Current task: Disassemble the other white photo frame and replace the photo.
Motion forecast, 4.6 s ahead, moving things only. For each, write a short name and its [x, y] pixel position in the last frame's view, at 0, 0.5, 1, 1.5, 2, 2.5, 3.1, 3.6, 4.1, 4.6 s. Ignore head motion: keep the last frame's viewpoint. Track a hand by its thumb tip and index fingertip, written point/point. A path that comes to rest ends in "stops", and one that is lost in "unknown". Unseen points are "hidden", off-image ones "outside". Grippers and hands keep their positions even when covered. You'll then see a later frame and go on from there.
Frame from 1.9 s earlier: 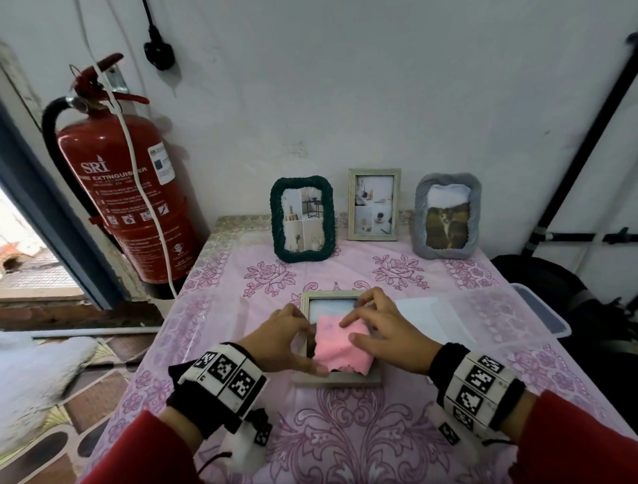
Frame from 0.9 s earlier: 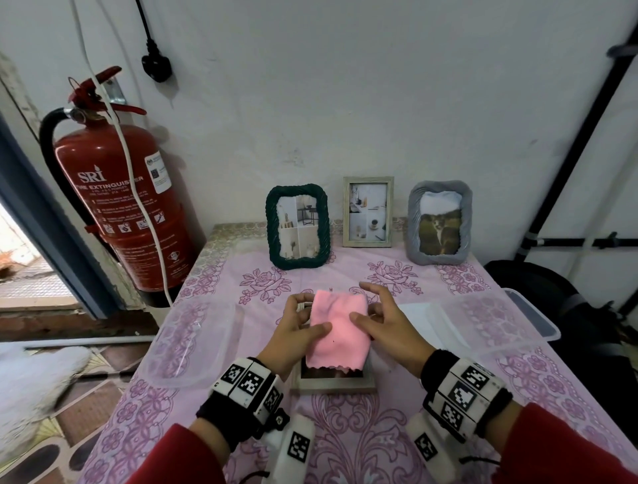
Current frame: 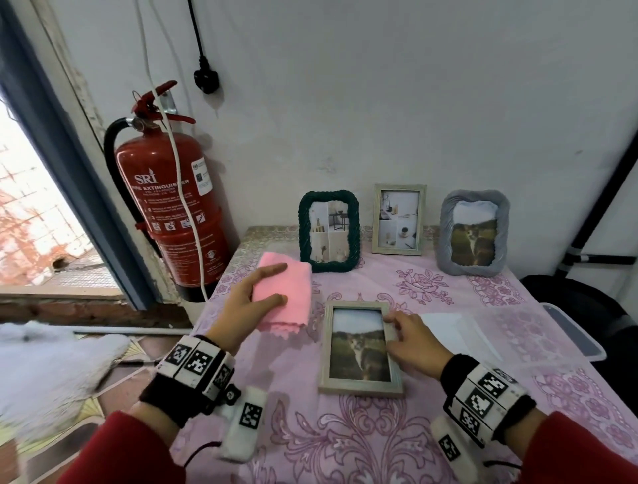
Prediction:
pink cloth: [283, 292] [233, 321] [234, 335] [233, 341] [225, 335] stops
white wooden frame with cat photo: [360, 346] [360, 346] [360, 346] [360, 346] [360, 346] [359, 346] [358, 329] [337, 284] [271, 219] [251, 197]
left hand: [286, 299]/[288, 267] [235, 322]/[247, 293] [239, 345]/[244, 311] [248, 338]/[249, 310] [286, 304]/[289, 284] [331, 340]/[319, 324] [335, 324]/[323, 306] [314, 259]/[306, 239] [246, 195]/[246, 171] [232, 187]/[231, 167]
right hand: [381, 342]/[383, 319] [376, 353]/[378, 323] [376, 353]/[377, 322] [376, 352]/[376, 323] [380, 354]/[383, 313] [378, 352]/[384, 348] [379, 335]/[382, 321] [365, 293]/[369, 263] [298, 223]/[314, 174] [270, 167]/[269, 162]

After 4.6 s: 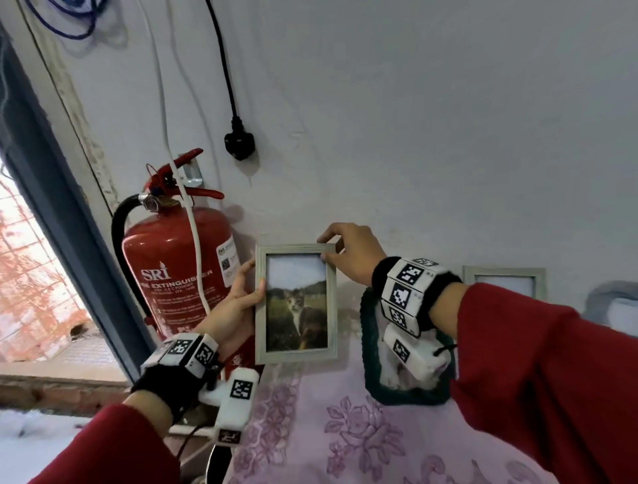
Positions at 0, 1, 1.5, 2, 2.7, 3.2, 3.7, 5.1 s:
white wooden frame with cat photo: [296, 302] [318, 312] stops
left hand: [269, 286]/[267, 254] [297, 302]/[294, 280] [293, 292]/[282, 269] [312, 258]/[311, 235] outside/[589, 461] outside outside outside
right hand: [322, 254]/[319, 245] [337, 275]/[335, 266] [337, 254]/[332, 242] [368, 227]/[346, 225] outside outside outside outside

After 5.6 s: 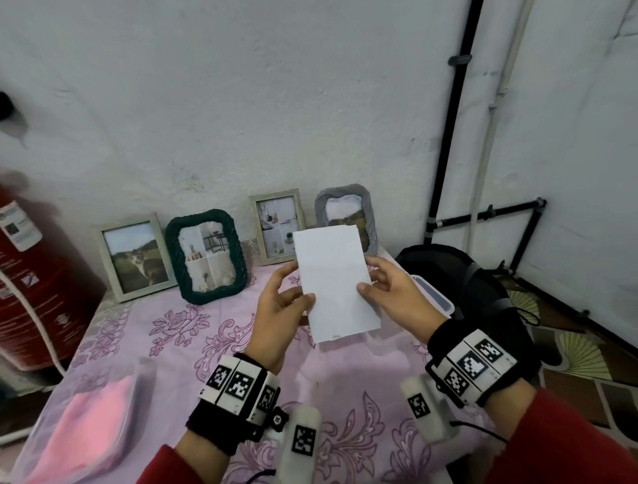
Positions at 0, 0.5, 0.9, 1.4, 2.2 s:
white photo paper: [336, 282] [393, 258] [401, 280] [393, 292] [388, 295]
left hand: [310, 297]/[304, 263] [367, 292]/[362, 257] [370, 294]/[360, 257] [366, 298]/[349, 264] [362, 311]/[354, 280]
right hand: [359, 283]/[356, 260] [415, 269]/[410, 248] [418, 287]/[413, 270] [410, 294]/[404, 269] [415, 293]/[404, 274]

